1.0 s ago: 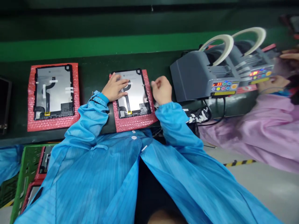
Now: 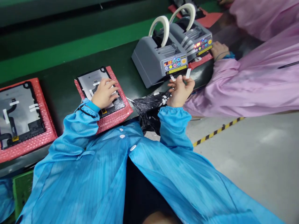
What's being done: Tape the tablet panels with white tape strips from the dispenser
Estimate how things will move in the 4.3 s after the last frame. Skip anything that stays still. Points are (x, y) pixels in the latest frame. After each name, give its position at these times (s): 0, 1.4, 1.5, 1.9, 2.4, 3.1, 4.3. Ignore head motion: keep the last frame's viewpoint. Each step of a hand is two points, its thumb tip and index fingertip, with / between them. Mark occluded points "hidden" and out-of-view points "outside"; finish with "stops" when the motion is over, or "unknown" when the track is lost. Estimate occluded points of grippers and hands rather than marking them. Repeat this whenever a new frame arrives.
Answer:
white tape strip: (173, 78) (117, 88) (116, 88) (116, 90) (116, 90) (112, 90) (112, 90)
white tape strip: (188, 73) (121, 72) (120, 73) (119, 75) (119, 75) (113, 84) (114, 87)
left hand: (117, 94)/(120, 90) (113, 87)/(111, 90) (113, 87)/(111, 90) (113, 87)/(111, 90) (111, 90)/(111, 92) (112, 82)/(110, 85) (113, 85)/(111, 88)
right hand: (182, 74)/(181, 80) (115, 84)/(121, 76) (114, 84)/(120, 77) (115, 87)/(119, 80) (113, 87)/(117, 79) (111, 83)/(117, 87) (114, 85)/(116, 87)

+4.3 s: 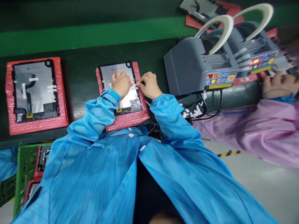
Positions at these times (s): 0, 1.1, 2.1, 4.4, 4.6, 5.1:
tablet panel with black frame: (120, 88) (117, 91) (35, 95) (31, 95) stops
pink bubble wrap sheet: (128, 119) (121, 127) (48, 125) (35, 128) stops
tablet panel with black frame: (203, 9) (203, 9) (203, 9) outside outside (141, 66)
pink bubble wrap sheet: (194, 23) (194, 23) (194, 23) (144, 11) (142, 9) (123, 89)
white tape strip: (135, 85) (48, 92) stops
left hand: (134, 82)/(130, 85) (93, 85)/(92, 92) (15, 99)/(9, 92) (148, 32)/(152, 30) (137, 19)/(141, 22) (104, 84)/(112, 83)
right hand: (135, 82)/(136, 85) (132, 84)/(137, 86) (57, 92)/(56, 92) outside outside (158, 77)/(159, 85)

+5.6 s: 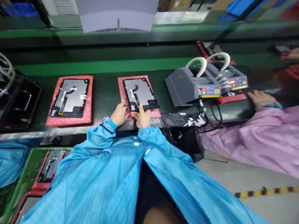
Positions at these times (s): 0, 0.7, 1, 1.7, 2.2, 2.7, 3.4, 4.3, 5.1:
white tape strip: hidden (204, 102) (207, 100) (138, 86) (138, 85) (136, 86) stops
white tape strip: hidden hidden hidden hidden hidden hidden (205, 101) (205, 103) (157, 97)
white tape strip: hidden hidden hidden hidden hidden hidden hidden (219, 101) (173, 86)
left hand: (128, 113)/(128, 110) (127, 113)/(126, 112) (132, 113)/(127, 107) (131, 89)/(130, 90) (135, 92)/(137, 92) (134, 92)/(137, 92) (155, 99)/(155, 97) (149, 99)/(148, 96) (154, 96)/(151, 98)
right hand: (139, 104)/(141, 106) (206, 105)/(200, 110) (209, 103)/(206, 107) (139, 86)/(141, 88) (138, 88)/(140, 89) (144, 86)/(150, 88) (209, 99)/(206, 107) (215, 98)/(214, 105) (159, 96)/(168, 90)

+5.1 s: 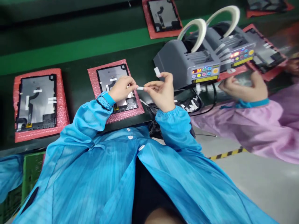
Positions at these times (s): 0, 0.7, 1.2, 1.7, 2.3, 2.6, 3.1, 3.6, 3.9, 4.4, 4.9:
tablet panel with black frame: (164, 14) (164, 14) (164, 14) (164, 14) (164, 14) (164, 14) (164, 14) (164, 14) (136, 16) (100, 17) (112, 91)
pink bubble wrap sheet: (166, 34) (166, 34) (166, 34) (166, 34) (166, 34) (166, 34) (166, 34) (166, 34) (139, 34) (101, 35) (119, 115)
white tape strip: (140, 88) (132, 87) (131, 88) (129, 88) (129, 88) (129, 88) (129, 88) (129, 88) (129, 88) (129, 88) hidden
white tape strip: (157, 72) (140, 73) (138, 74) (134, 79) (131, 83) (130, 84) (130, 85) (129, 85) (129, 85) (129, 85) hidden
left hand: (138, 87)/(134, 90) (129, 86)/(126, 89) (130, 87)/(127, 89) (130, 78)/(126, 79) (128, 82)/(125, 85) (128, 82)/(125, 86) (128, 83)/(126, 86) (119, 77)/(118, 75) (96, 65)/(96, 65) (84, 52)/(88, 54) (103, 99)/(99, 103)
right hand: (141, 89)/(153, 78) (131, 85)/(138, 77) (130, 86)/(136, 77) (133, 82)/(137, 82) (131, 83)/(135, 84) (131, 83)/(133, 85) (131, 83)/(134, 86) (138, 68)/(133, 69) unknown

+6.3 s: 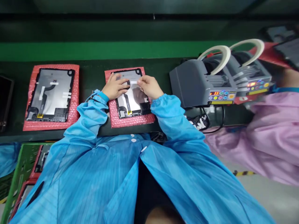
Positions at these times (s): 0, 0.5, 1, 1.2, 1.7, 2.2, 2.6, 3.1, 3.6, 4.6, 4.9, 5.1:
white tape strip: hidden hidden hidden hidden (209, 104) (208, 105) (204, 106) (152, 94) (145, 91) (142, 94) stops
white tape strip: hidden hidden hidden hidden hidden (239, 110) (249, 110) (176, 82) (158, 78) (153, 81) (147, 88) (145, 89)
left hand: (126, 91)/(129, 89) (127, 93)/(129, 90) (128, 91)/(130, 86) (129, 90)/(128, 86) (152, 107)/(155, 101) (151, 109)/(149, 105) (161, 98)/(159, 96) (154, 93)/(145, 96) (142, 89)/(140, 92) (140, 87)/(137, 87) (145, 84)/(140, 86) (142, 86)/(139, 88)

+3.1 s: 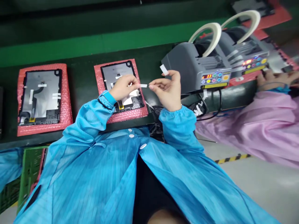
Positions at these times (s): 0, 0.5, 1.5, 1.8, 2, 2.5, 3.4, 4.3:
tablet panel with black frame: (122, 86) (122, 86) (122, 86) (122, 86) (122, 86) (122, 86) (122, 86) (120, 96)
pink bubble wrap sheet: (128, 114) (128, 114) (128, 114) (128, 114) (128, 114) (128, 114) (128, 114) (125, 120)
white tape strip: (143, 86) (138, 83) (136, 88) stops
white tape strip: (164, 70) (148, 69) (143, 73) (138, 80) (137, 81) (135, 83) hidden (61, 93)
left hand: (144, 85)/(136, 89) (133, 82)/(132, 86) (131, 81)/(129, 80) (135, 77)/(131, 79) (133, 79)/(130, 82) (132, 80)/(130, 84) (131, 81)/(129, 80) (102, 95)/(101, 96)
right hand: (146, 84)/(161, 76) (138, 80)/(148, 73) (138, 81)/(145, 76) (136, 79)/(141, 83) (137, 78)/(141, 83) (135, 80)/(138, 82) (139, 88)/(134, 86) (132, 94)/(131, 91)

